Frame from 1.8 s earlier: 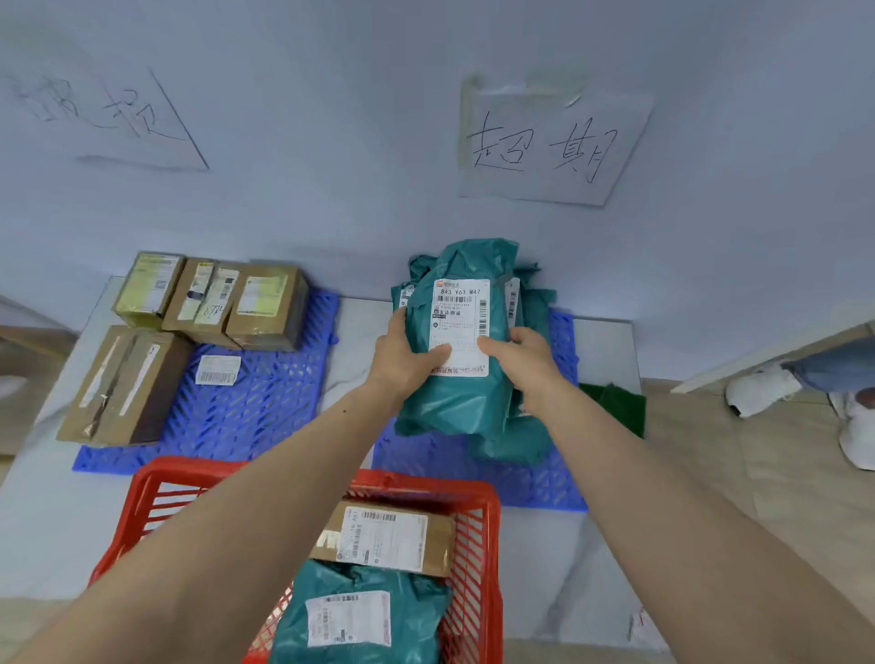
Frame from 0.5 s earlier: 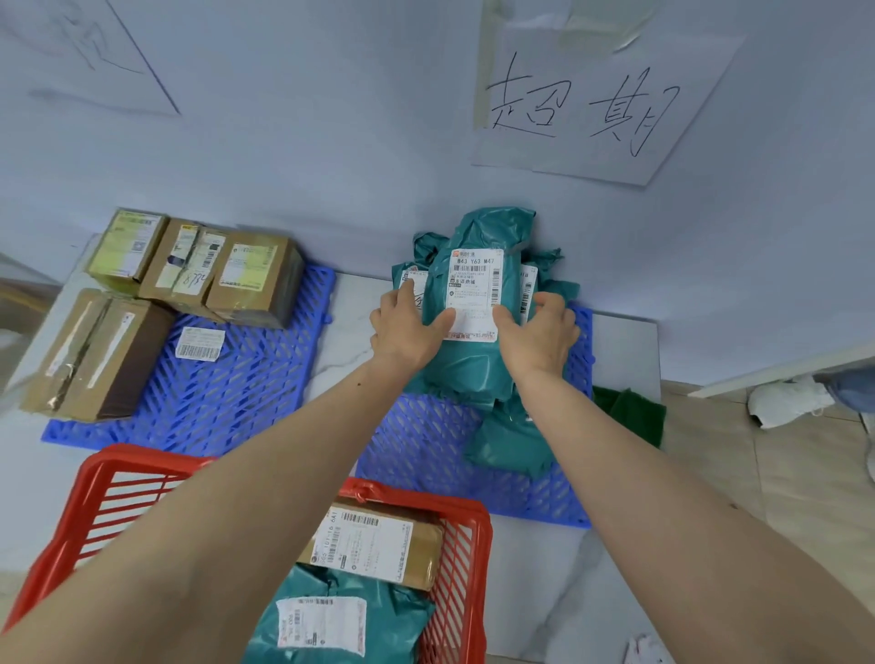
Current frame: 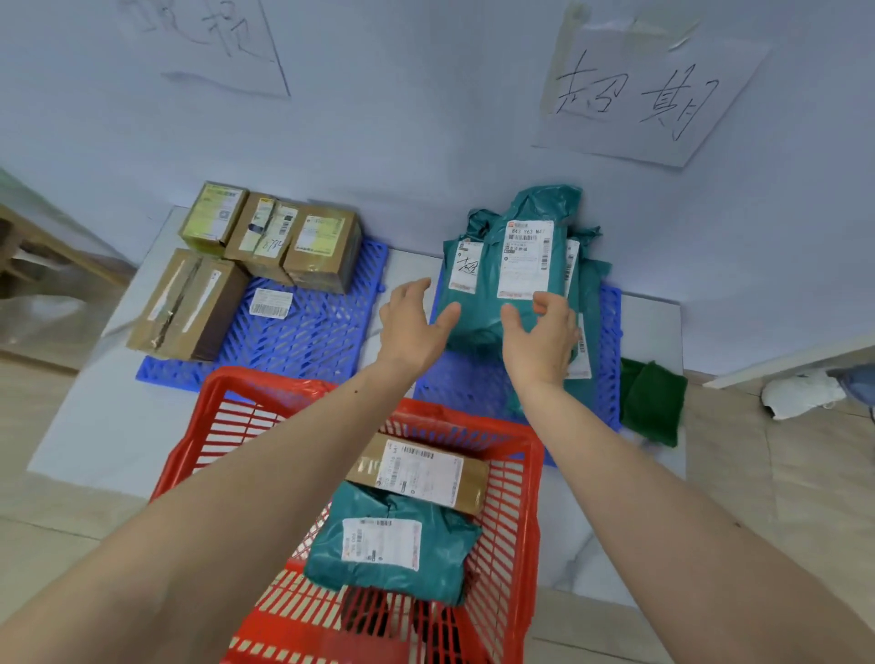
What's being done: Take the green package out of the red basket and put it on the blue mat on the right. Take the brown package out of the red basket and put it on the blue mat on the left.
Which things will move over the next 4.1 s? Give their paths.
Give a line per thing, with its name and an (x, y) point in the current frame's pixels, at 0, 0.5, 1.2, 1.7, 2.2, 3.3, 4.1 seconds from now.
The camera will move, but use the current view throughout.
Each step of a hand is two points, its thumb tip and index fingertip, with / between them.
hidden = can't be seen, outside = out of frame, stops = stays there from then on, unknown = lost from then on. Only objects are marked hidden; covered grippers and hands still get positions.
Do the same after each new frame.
long brown cardboard box with white label: (418, 474) (418, 474) (410, 466) (400, 461) (370, 488) (286, 512) (76, 371)
left hand: (454, 302)/(424, 278) (356, 401)/(345, 389) (371, 465)/(328, 446) (355, 458)/(315, 440) (315, 477)/(268, 452) (211, 474)/(78, 408) (12, 321)/outside
right hand: (510, 305)/(534, 296) (450, 416)/(468, 408) (437, 483)/(483, 464) (434, 469)/(478, 460) (406, 483)/(444, 485) (384, 515)/(398, 500) (127, 401)/(179, 394)

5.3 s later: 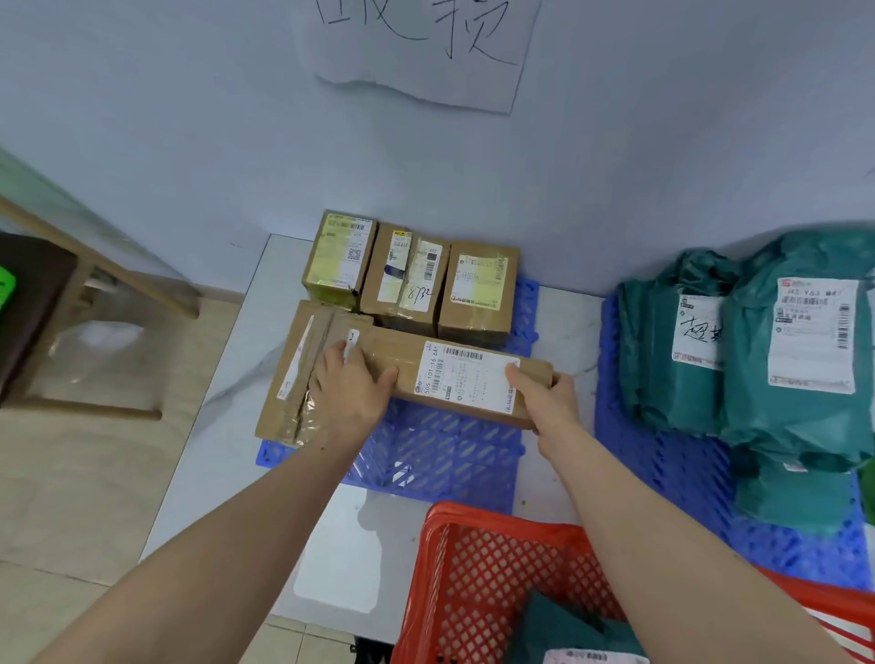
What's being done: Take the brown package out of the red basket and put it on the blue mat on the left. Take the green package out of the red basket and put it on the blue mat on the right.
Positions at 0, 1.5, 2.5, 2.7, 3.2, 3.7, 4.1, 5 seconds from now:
green mailer bag with white label: (574, 639) (574, 639) (574, 639) (574, 639) (584, 650) (563, 629) (564, 628) (689, 658)
left hand: (392, 363)/(361, 351) (408, 376)/(380, 351) (535, 636)/(503, 573) outside/(540, 639) outside/(520, 644) (558, 656)/(526, 640) (560, 644)/(524, 636) outside
right hand: (506, 369)/(534, 373) (533, 366)/(559, 367) (658, 642)/(671, 633) outside outside (617, 663)/(628, 601) (622, 640)/(639, 651) outside

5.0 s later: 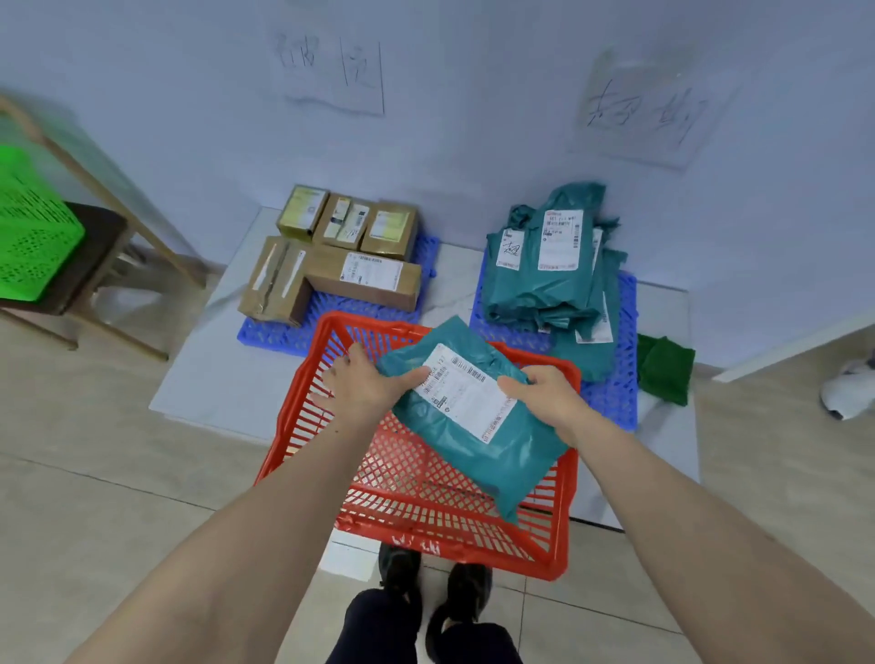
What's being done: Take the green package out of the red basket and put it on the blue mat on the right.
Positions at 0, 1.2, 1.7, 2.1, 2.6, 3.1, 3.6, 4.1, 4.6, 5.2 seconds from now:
green mailer bag with white label: (474, 411) (524, 334) (568, 332) (574, 297) (635, 315) (631, 356) (558, 312) (526, 336) (522, 345) (514, 353)
left hand: (433, 365)/(361, 349) (520, 331)/(501, 317) (574, 324)/(541, 313) (577, 289)/(547, 277) (611, 284)/(554, 273) (604, 309)/(570, 303) (524, 288)/(502, 290) (492, 319)/(462, 303) (493, 327)/(481, 320) (491, 352)/(475, 325)
right hand: (499, 383)/(507, 396) (549, 327)/(556, 318) (596, 324)/(598, 314) (600, 280)/(602, 277) (656, 294)/(655, 288) (647, 335)/(643, 327) (628, 304)/(614, 314) (575, 326)/(579, 326) (570, 330)/(570, 349) (548, 353)/(554, 347)

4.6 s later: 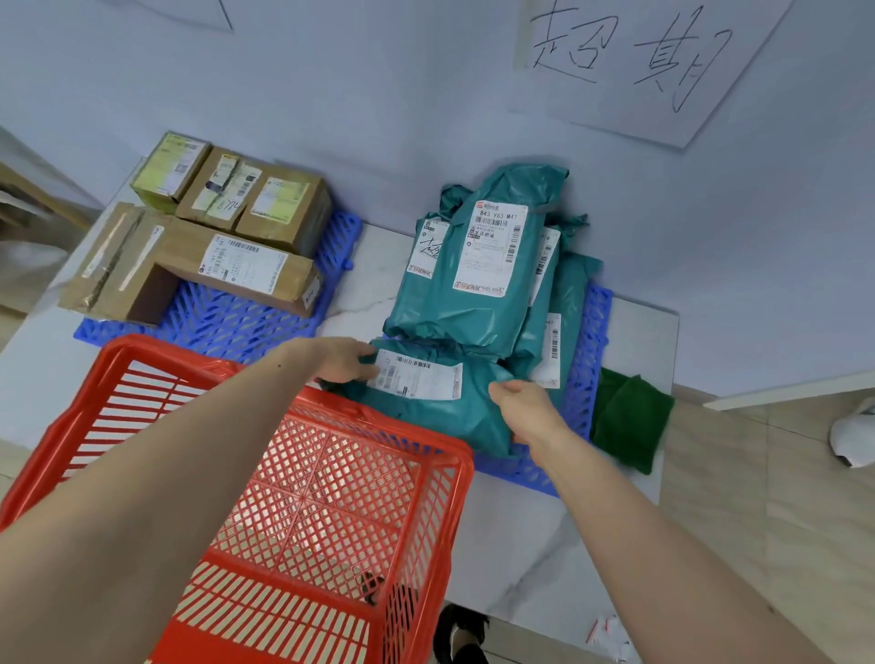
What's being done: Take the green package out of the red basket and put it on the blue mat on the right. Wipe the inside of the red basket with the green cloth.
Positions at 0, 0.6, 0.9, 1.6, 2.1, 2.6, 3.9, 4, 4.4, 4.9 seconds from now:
dark green cloth: (630, 418) (630, 418) (630, 418) (630, 418) (630, 418) (630, 418) (666, 464) (668, 472) (627, 539) (373, 597)
left hand: (378, 366)/(374, 349) (386, 393)/(380, 347) (392, 386)/(385, 343) (407, 372)/(405, 352) (446, 365)/(434, 369) (612, 397)/(609, 405) (662, 418)/(669, 452) (662, 426)/(656, 451) (626, 501)/(599, 470) (336, 562)/(326, 519)
right hand: (485, 384)/(490, 403) (463, 401)/(482, 387) (472, 399)/(494, 386) (482, 403)/(491, 386) (514, 409)/(512, 402) (635, 448)/(641, 443) (687, 477)/(681, 466) (694, 490)/(695, 483) (683, 513)/(598, 500) (356, 551)/(343, 540)

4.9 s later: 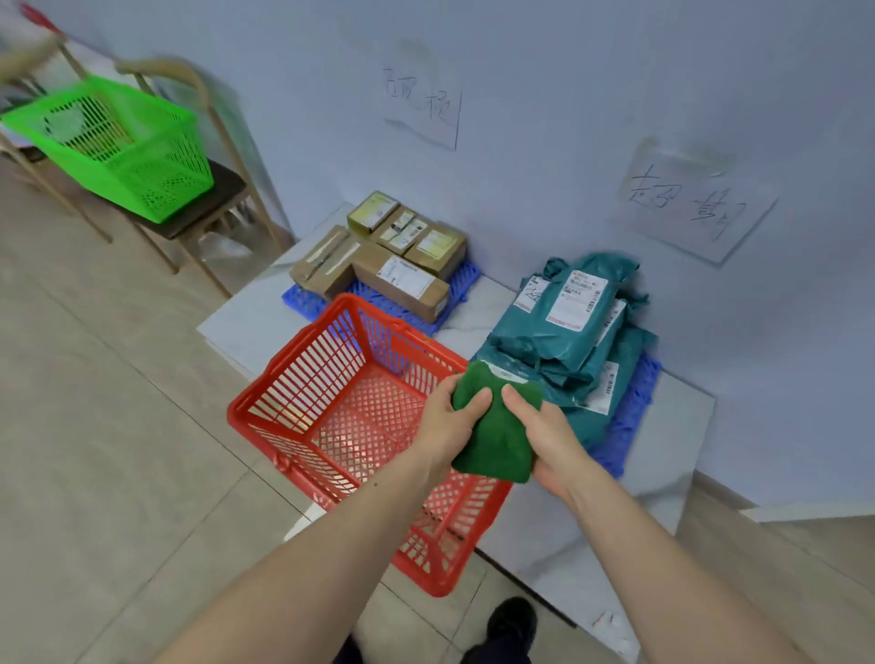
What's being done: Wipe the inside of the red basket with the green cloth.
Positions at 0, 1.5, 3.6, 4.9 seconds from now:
dark green cloth: (496, 426) (468, 372) (423, 378) (429, 371)
left hand: (488, 395)/(481, 382) (386, 323)/(394, 303) (390, 331)/(401, 314) (391, 336)/(402, 314)
right hand: (501, 390)/(489, 392) (470, 352)/(480, 368) (452, 386)/(439, 383) (432, 357)/(430, 359)

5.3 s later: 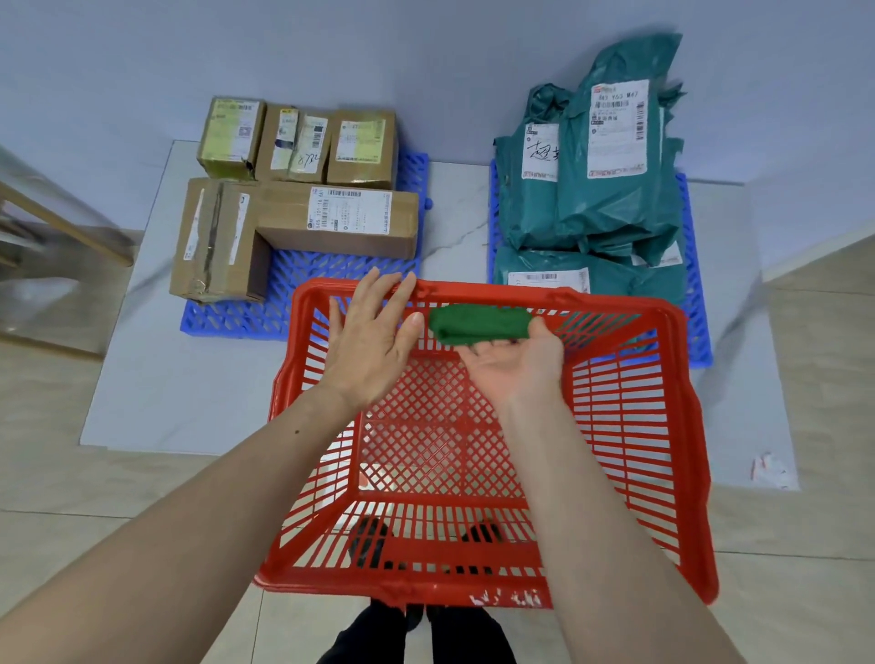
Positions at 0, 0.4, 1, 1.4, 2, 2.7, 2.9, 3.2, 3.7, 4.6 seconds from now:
dark green cloth: (480, 323) (512, 321) (718, 286) (648, 331) (680, 459) (677, 428) (681, 468) (675, 424) (681, 427) (333, 302)
left hand: (414, 309)/(407, 272) (415, 307)/(408, 273) (537, 323)/(522, 265) (579, 338)/(579, 288) (576, 348)/(580, 288) (577, 351)/(579, 287) (576, 354)/(579, 290) (575, 348)/(580, 290) (517, 364)/(513, 298) (287, 342)/(297, 317)
right hand: (525, 310)/(486, 300) (527, 305)/(501, 298) (694, 285)/(701, 273) (689, 369)/(662, 320) (697, 452)/(707, 471) (676, 476)/(679, 476) (675, 517)/(678, 516) (668, 463)/(671, 461) (676, 448)/(669, 440) (302, 329)/(309, 331)

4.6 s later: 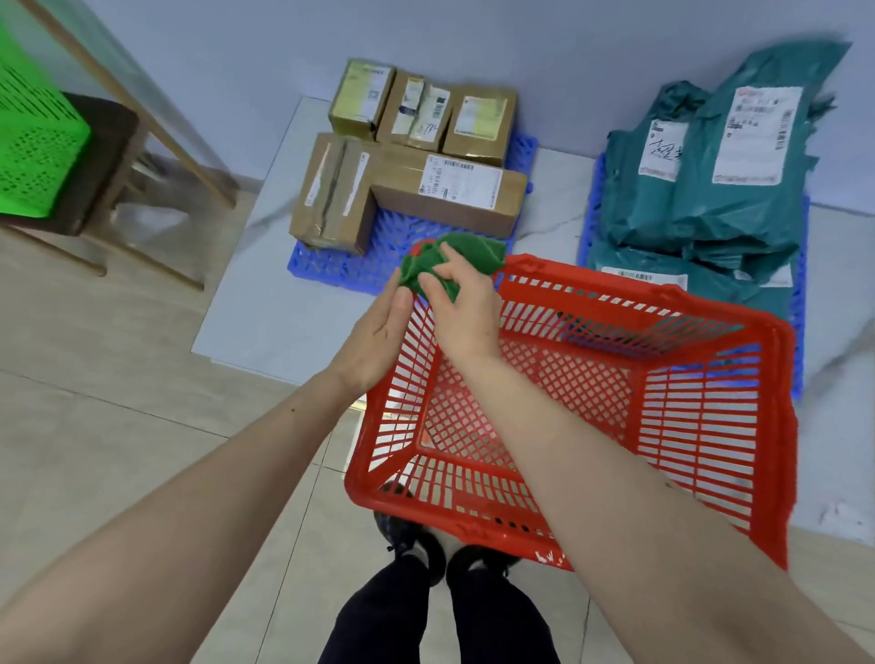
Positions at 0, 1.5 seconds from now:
dark green cloth: (453, 260) (479, 472)
left hand: (415, 287)/(419, 268) (415, 423)/(369, 366)
right hand: (421, 280)/(424, 283) (476, 458)/(479, 468)

